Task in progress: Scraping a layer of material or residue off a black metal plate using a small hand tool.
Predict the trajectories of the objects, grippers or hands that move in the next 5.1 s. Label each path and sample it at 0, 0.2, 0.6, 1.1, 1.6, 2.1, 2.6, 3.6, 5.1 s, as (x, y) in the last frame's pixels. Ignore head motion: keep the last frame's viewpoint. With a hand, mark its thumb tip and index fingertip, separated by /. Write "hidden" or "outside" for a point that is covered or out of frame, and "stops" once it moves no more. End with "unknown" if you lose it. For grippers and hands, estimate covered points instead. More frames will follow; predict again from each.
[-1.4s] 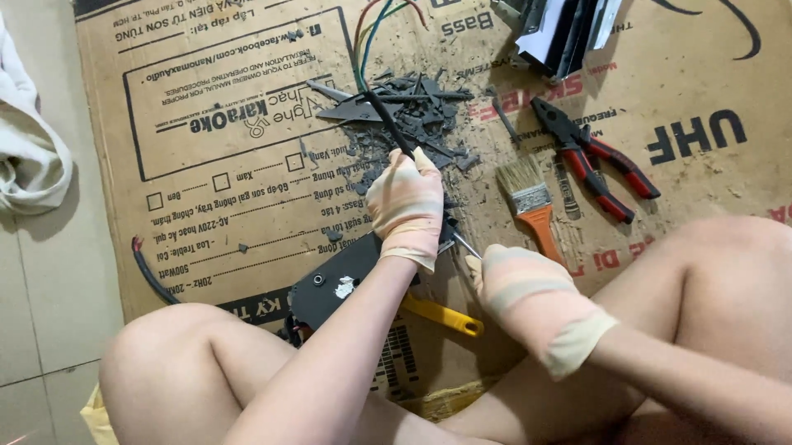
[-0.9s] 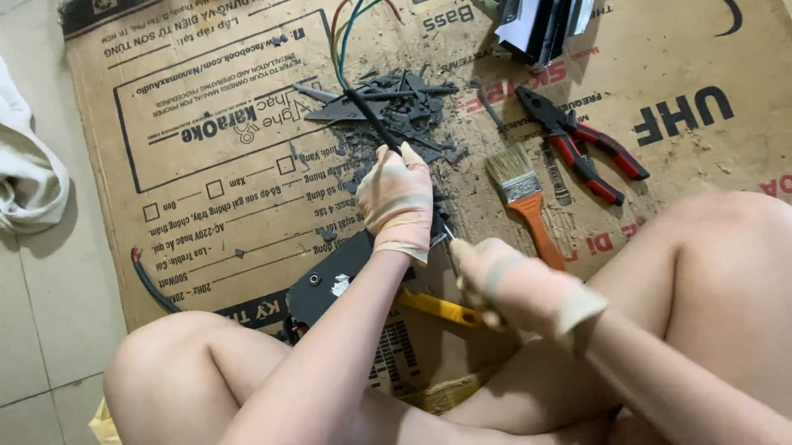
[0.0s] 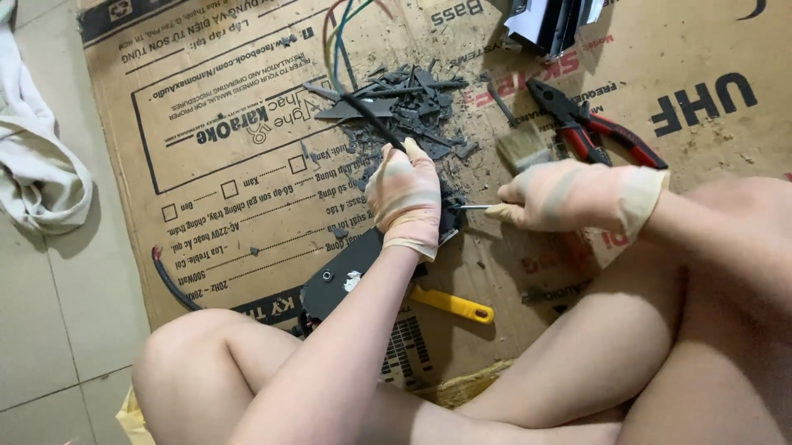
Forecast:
black metal plate with attached cable: (374, 257) (370, 255) (371, 252) (378, 257) (400, 248) (399, 257) (394, 255) (395, 254) (399, 247)
small screwdriver: (495, 208) (483, 190) (484, 140) (500, 243) (504, 239) (491, 245) hidden hidden (512, 217)
orange-handled paintbrush: (532, 158) (520, 120) (534, 155) (540, 125) stops
left hand: (409, 138)/(400, 150) (401, 136)/(390, 148) (398, 137)/(404, 162) (397, 135)/(422, 158) (457, 141)/(450, 150) (470, 192)/(466, 143) (464, 216)/(464, 177) (453, 204)/(432, 171) (423, 201)/(412, 208)
right hand: (500, 209)/(503, 201) (497, 187)/(495, 176) (496, 154)/(518, 139) (509, 259)/(509, 265) (512, 251)/(512, 249) (471, 173)/(481, 154) (494, 170)/(497, 177) (532, 162)/(543, 156) (543, 225)/(561, 227)

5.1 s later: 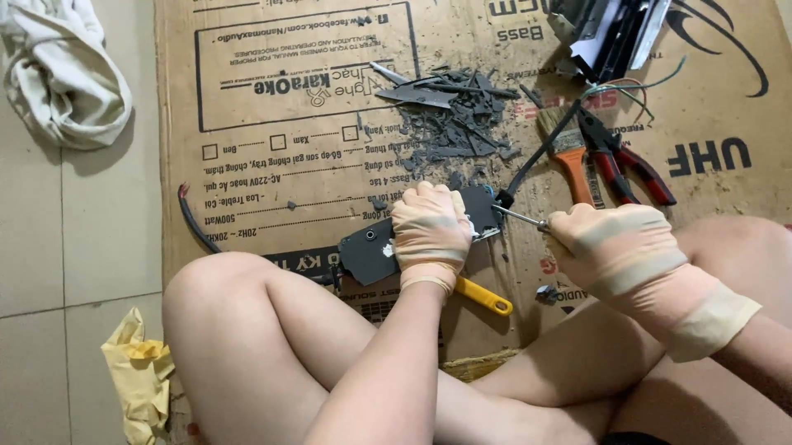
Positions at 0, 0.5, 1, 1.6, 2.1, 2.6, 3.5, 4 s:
small screwdriver: (535, 222) (502, 205) (500, 202) (507, 204) (503, 215) (498, 214) (516, 207) (539, 200)
left hand: (451, 195)/(437, 201) (453, 194)/(440, 202) (452, 190)/(441, 200) (452, 193)/(441, 201) (459, 208)/(441, 204) (461, 195)/(449, 204) (463, 192)/(448, 202) (472, 202)/(452, 202)
right hand: (562, 234)/(578, 237) (542, 202)/(552, 223) (525, 202)/(543, 210) (533, 213)/(538, 226) (554, 222)/(556, 220) (524, 239)/(526, 251) (523, 204)/(539, 213) (540, 227)/(544, 226)

